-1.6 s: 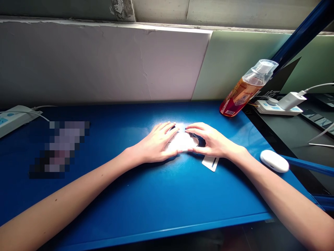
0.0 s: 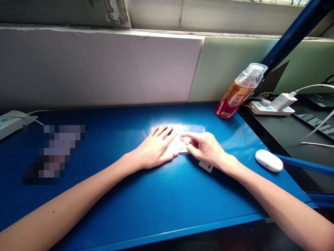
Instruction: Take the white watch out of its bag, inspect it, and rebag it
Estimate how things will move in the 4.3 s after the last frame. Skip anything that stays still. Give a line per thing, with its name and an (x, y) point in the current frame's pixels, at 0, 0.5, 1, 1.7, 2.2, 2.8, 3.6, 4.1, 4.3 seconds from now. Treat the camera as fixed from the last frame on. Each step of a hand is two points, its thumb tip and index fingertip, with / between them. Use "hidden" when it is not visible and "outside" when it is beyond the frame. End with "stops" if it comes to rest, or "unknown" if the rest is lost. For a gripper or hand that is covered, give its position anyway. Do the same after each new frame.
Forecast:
right hand: (189, 144)/(179, 138) (189, 144)/(182, 138) (189, 144)/(180, 139) (188, 144)/(184, 141) (193, 140)/(190, 140) (185, 143)/(184, 139) (188, 142)/(186, 139) (192, 143)/(186, 134) (186, 145)/(183, 136)

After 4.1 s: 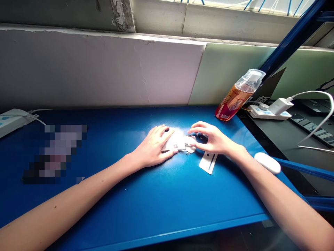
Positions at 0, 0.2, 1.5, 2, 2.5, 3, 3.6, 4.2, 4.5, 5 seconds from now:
white wristwatch: (187, 140) (188, 140) (190, 137) (193, 126) (184, 135) (184, 139) (193, 139) (182, 123) (176, 126) (176, 132)
left hand: (177, 152)/(174, 132) (177, 152)/(175, 132) (177, 152)/(173, 131) (178, 154)/(173, 128) (177, 148)/(181, 129) (178, 148)/(181, 143) (179, 149)/(182, 149) (187, 136)/(192, 147) (184, 135)/(196, 150) (182, 139)/(195, 153)
right hand: (192, 144)/(187, 135) (187, 146)/(184, 138) (192, 141)/(187, 131) (194, 132)/(195, 113) (187, 141)/(184, 133) (189, 140)/(185, 136) (194, 143)/(190, 134) (184, 103)/(165, 108) (172, 107)/(155, 111) (170, 114)/(158, 122)

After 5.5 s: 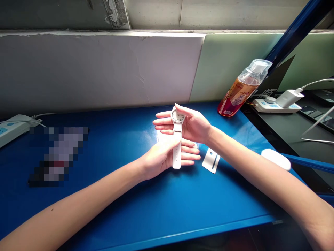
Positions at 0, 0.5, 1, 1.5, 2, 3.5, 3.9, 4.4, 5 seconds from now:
left hand: (183, 136)/(197, 146) (185, 140)/(199, 149) (185, 137)/(198, 145) (183, 138)/(195, 145) (183, 136)/(196, 144) (183, 135)/(187, 149) (190, 137)/(198, 147) (186, 131)/(193, 148) (190, 141)/(200, 144)
right hand: (174, 106)/(157, 116) (175, 103)/(158, 118) (175, 104)/(158, 116) (174, 104)/(157, 117) (175, 103)/(156, 115) (175, 103)/(161, 110) (171, 101)/(167, 108) (172, 111)/(157, 110) (172, 114)/(161, 111)

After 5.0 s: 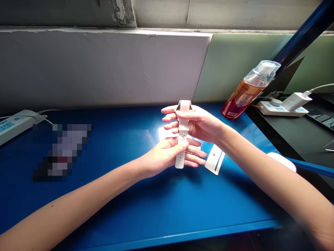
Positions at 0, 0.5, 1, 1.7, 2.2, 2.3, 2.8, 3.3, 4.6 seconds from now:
white wristwatch: (183, 126) (183, 127) (183, 127) (184, 127) (184, 126) (184, 126) (199, 111) (181, 114) (183, 129)
left hand: (194, 141)/(204, 145) (190, 141)/(204, 148) (189, 141)/(204, 149) (192, 141)/(202, 148) (191, 141)/(201, 149) (190, 140)/(201, 149) (181, 129)/(199, 147) (176, 119)/(189, 124) (191, 139)/(202, 147)
right hand: (176, 114)/(165, 110) (177, 110)/(164, 112) (182, 98)/(164, 110) (184, 98)/(165, 110) (189, 98)/(164, 110) (190, 100)/(166, 108) (199, 85)/(189, 89) (184, 97)/(179, 103) (182, 104)/(165, 113)

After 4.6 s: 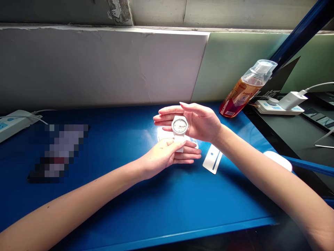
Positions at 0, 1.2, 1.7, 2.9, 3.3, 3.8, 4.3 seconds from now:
white wristwatch: (180, 129) (182, 137) (183, 140) (194, 137) (193, 139) (190, 140) (190, 141)
left hand: (189, 139)/(200, 146) (174, 141)/(180, 125) (176, 144)/(184, 129) (182, 151)/(180, 133) stops
right hand: (179, 104)/(162, 113) (191, 138)/(185, 132) (188, 143)/(186, 135) (198, 134)/(197, 132) (199, 140)/(194, 134) (197, 143)/(191, 142) (197, 144)/(191, 143)

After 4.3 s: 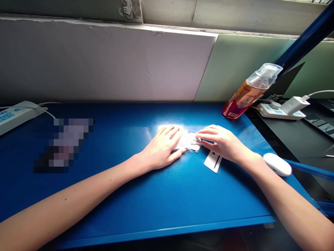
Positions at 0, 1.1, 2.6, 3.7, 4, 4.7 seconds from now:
right hand: (199, 143)/(194, 141) (196, 147)/(186, 141) (193, 151)/(187, 140) (189, 156)/(185, 143) (189, 151)/(183, 139) (192, 156)/(184, 134)

